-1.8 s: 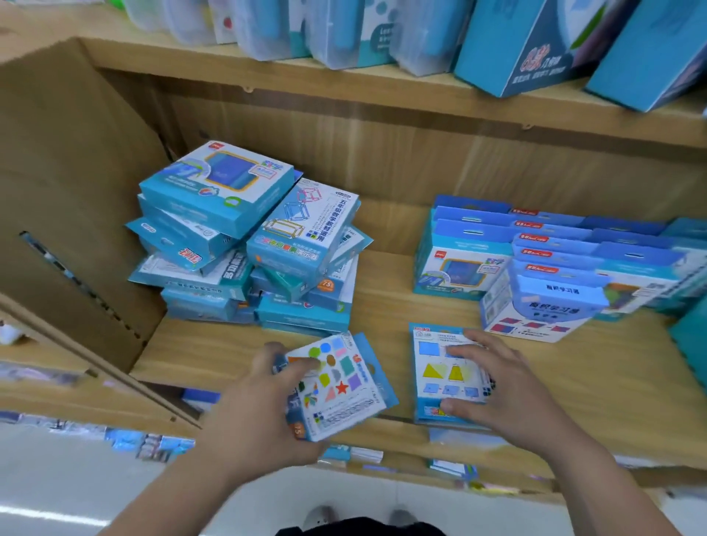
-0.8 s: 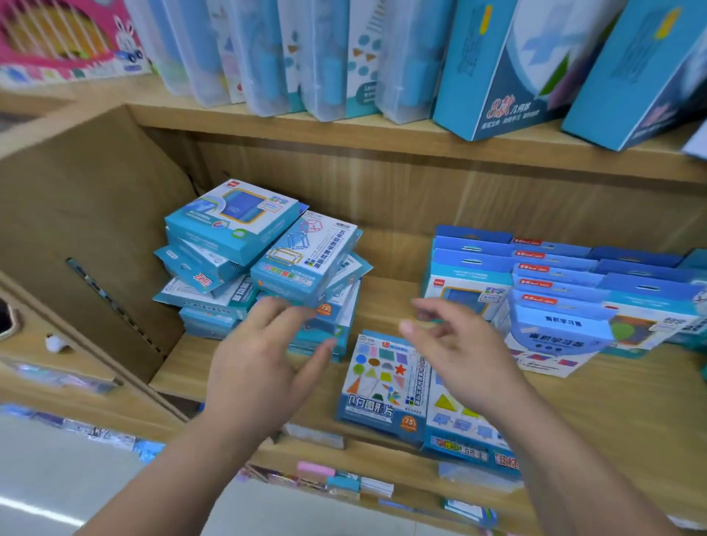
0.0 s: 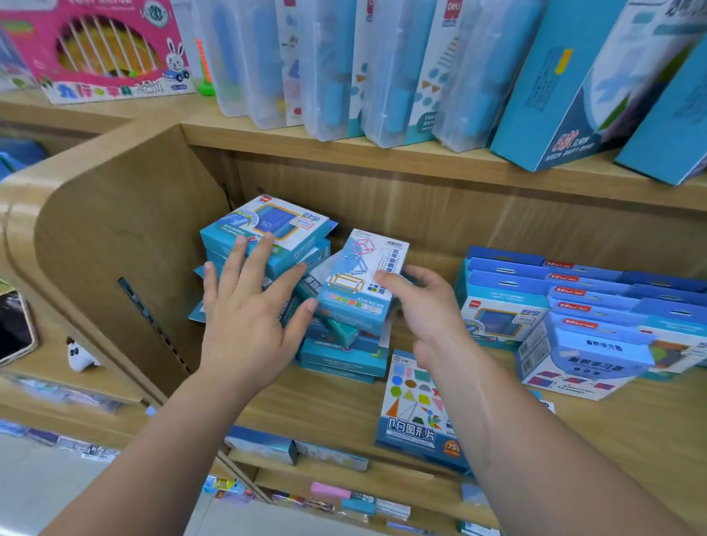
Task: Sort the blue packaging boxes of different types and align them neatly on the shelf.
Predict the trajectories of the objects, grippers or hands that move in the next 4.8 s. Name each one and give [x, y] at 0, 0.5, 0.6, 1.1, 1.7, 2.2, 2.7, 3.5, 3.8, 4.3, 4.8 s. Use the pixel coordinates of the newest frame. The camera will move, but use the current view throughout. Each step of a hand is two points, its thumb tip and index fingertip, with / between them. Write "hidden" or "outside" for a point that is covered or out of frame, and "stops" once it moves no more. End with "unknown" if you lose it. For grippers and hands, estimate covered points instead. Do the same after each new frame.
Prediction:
light blue box with wireframe prism drawings: [359, 276] [430, 310] [434, 315] [511, 336] [578, 396] [689, 395] outside outside outside outside outside
dark teal box with white line-drawing front: [340, 326] [380, 327] [386, 334] [423, 326] [457, 387] [473, 392] [514, 378] stops
left hand: [309, 300]/[298, 271] [383, 365]/[362, 303] [404, 384]/[380, 305] [401, 329]/[398, 294] [424, 386]/[439, 341] [475, 391]/[437, 350] outside outside outside outside [670, 332]/[667, 318]
right hand: [376, 274]/[393, 267] [440, 305]/[441, 297] [445, 311]/[443, 302] [523, 346]/[526, 325] [587, 378]/[588, 365] [704, 386]/outside outside outside outside outside outside

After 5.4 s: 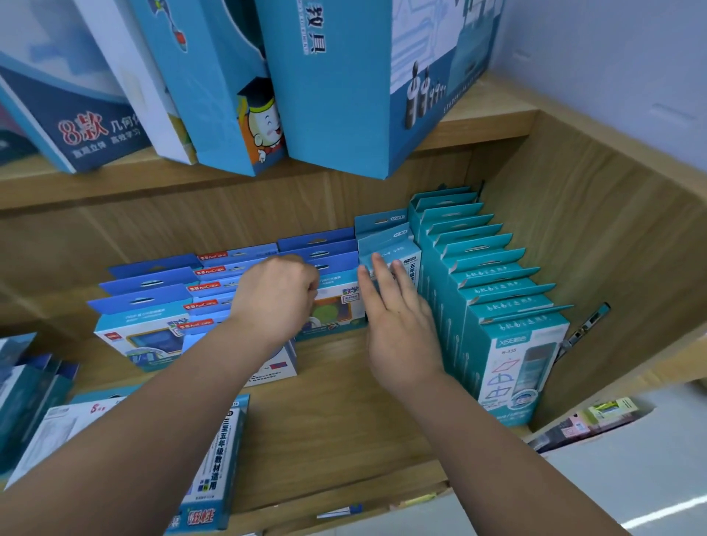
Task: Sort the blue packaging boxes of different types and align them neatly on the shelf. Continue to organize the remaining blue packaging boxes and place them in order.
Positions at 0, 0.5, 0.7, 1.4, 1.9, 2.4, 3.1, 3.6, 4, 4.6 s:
Deli box with blue window: outside outside outside outside outside outside outside outside [28, 334] [163, 338]
left hand: [309, 283]/[309, 291] [300, 289]/[301, 297] [301, 286]/[300, 297] [277, 334]/[252, 298] [264, 352]/[246, 300] [79, 439]/[55, 395] outside outside outside [89, 373]/[56, 328]
right hand: [383, 323]/[365, 264] [389, 289]/[379, 260] [384, 276]/[377, 253] [380, 341]/[375, 288] [344, 338]/[362, 287] [155, 395]/[168, 359] outside outside outside/[6, 266] [144, 335]/[136, 300]

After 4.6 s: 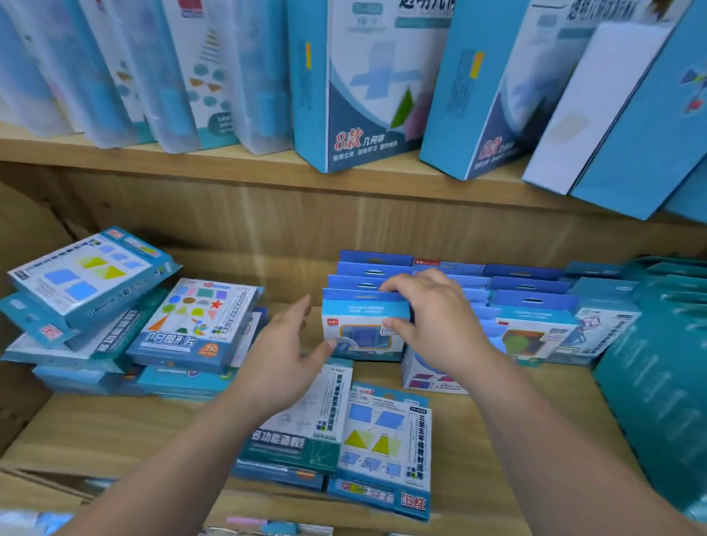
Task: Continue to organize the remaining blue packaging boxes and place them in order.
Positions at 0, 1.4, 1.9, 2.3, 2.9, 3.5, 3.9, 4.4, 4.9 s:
dark teal box with white line-drawing front: [304, 418] [304, 418] [304, 418] [304, 418] [304, 418] [304, 418] [304, 418] [304, 418] [294, 402]
teal box with yellow triangles and blue quadrilaterals: [88, 276] [88, 276] [96, 275] [98, 272] [115, 258] [270, 361] [335, 398] [423, 449] [425, 465]
blue box with multicolored geometric shapes: [197, 320] [197, 320] [197, 320] [192, 320] [252, 331] [422, 437] [472, 449] [528, 466] [520, 454]
left hand: [335, 338]/[305, 290] [325, 327]/[306, 282] [114, 312]/[57, 275] [116, 309]/[69, 255] [110, 312]/[73, 237] [253, 434]/[248, 331] [334, 475]/[314, 375] outside/[395, 444] [389, 459]/[345, 408]
right hand: [386, 319]/[383, 286] [389, 338]/[415, 292] [229, 356]/[245, 299] [184, 366]/[205, 283] [233, 397]/[258, 286] [426, 532]/[408, 405] outside/[463, 420] outside/[525, 441] [514, 460]/[505, 410]

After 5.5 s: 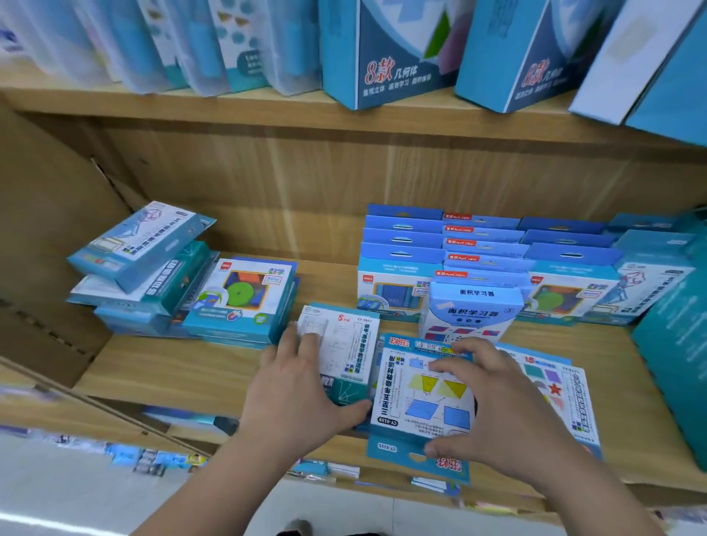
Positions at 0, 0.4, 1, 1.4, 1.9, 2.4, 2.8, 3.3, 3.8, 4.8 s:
dark teal box with white line-drawing front: [337, 351] [321, 357] [180, 421] [196, 393] [191, 388] [218, 384] [176, 375] stops
Deli box with green disc window: [243, 296] [243, 296] [243, 296] [243, 296] [236, 296] [255, 303] [259, 323] [443, 320] [662, 301] [563, 301]
left hand: [373, 401]/[320, 331] [320, 426]/[306, 333] [173, 490]/[163, 422] [151, 478]/[173, 389] [120, 456]/[175, 372] [141, 418]/[206, 368] [209, 328]/[226, 304] [395, 321]/[398, 278] [487, 322]/[484, 284] [462, 319]/[464, 285]
right hand: [421, 458]/[423, 358] [417, 381]/[426, 350] [329, 397]/[333, 363] [294, 375]/[308, 335] [233, 343]/[253, 252] [251, 363]/[270, 258] [259, 402]/[280, 278] [480, 314]/[482, 288] [689, 310]/[704, 299] [584, 310]/[613, 287]

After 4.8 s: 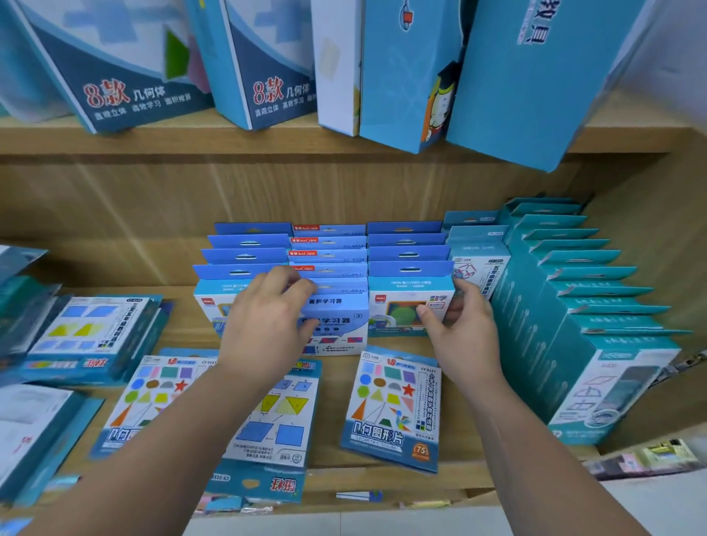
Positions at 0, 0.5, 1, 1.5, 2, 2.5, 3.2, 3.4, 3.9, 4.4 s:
blue box with multicolored geometric shapes: [155, 398] [155, 398] [155, 398] [155, 398] [155, 398] [155, 398] [155, 398] [155, 398] [174, 400] [131, 396]
teal box with yellow triangles and blue quadrilaterals: [88, 335] [88, 335] [88, 335] [102, 331] [105, 326] [147, 343] [272, 398] [269, 396] [266, 401] [258, 402]
left hand: [309, 330]/[305, 296] [140, 384]/[137, 366] [74, 398]/[59, 368] [71, 409]/[75, 374] [60, 394]/[71, 359] [39, 371]/[67, 327] [217, 417]/[225, 395] [158, 401]/[149, 387] [194, 441]/[138, 386] [122, 467]/[70, 362]
right hand: [425, 306]/[450, 281] [270, 376]/[276, 360] [112, 347]/[130, 326] [67, 340]/[103, 334] [89, 322]/[122, 312] [159, 340]/[172, 305] [287, 396]/[294, 359] [273, 393]/[291, 353] [243, 403]/[258, 365] [225, 381]/[244, 344]

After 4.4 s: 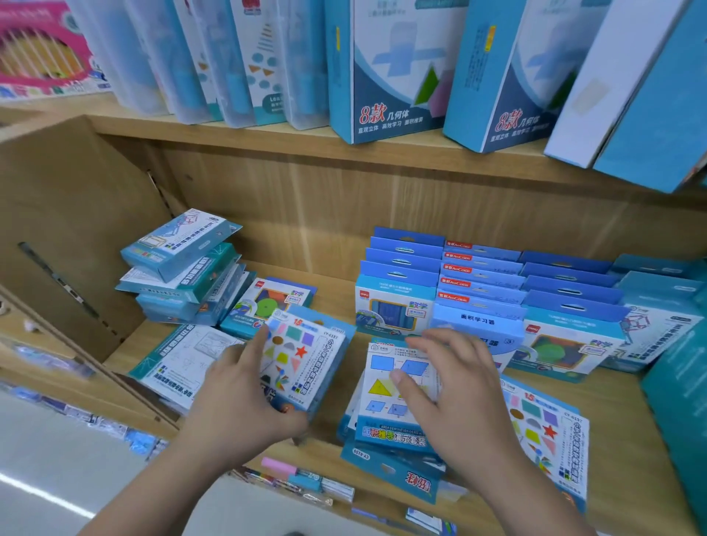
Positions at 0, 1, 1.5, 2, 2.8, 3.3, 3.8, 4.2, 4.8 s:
blue box with multicolored geometric shapes: [300, 359] [316, 244] [327, 251] stops
blue box with multicolored geometric shapes: [544, 437] [544, 437] [544, 437] [544, 437] [544, 437] [544, 437] [537, 447] [534, 449] [543, 473]
Deli box with green disc window: [265, 306] [253, 293] [256, 290] [259, 278] [558, 282] [692, 377] [686, 386] [648, 378] [680, 385]
left hand: [302, 415]/[266, 319] [282, 326]/[275, 289] [297, 328]/[277, 269] [288, 331]/[264, 251] [450, 378]/[435, 285] [510, 393]/[491, 340] [538, 475]/[520, 415] [531, 494]/[516, 398] outside/[532, 416]
right hand: [397, 368]/[405, 339] [323, 234]/[328, 210] [338, 242]/[349, 222] [332, 250]/[351, 247] [584, 297]/[599, 277] [650, 361]/[659, 337] [628, 373]/[632, 348] [601, 368]/[622, 338] [553, 459]/[579, 431]

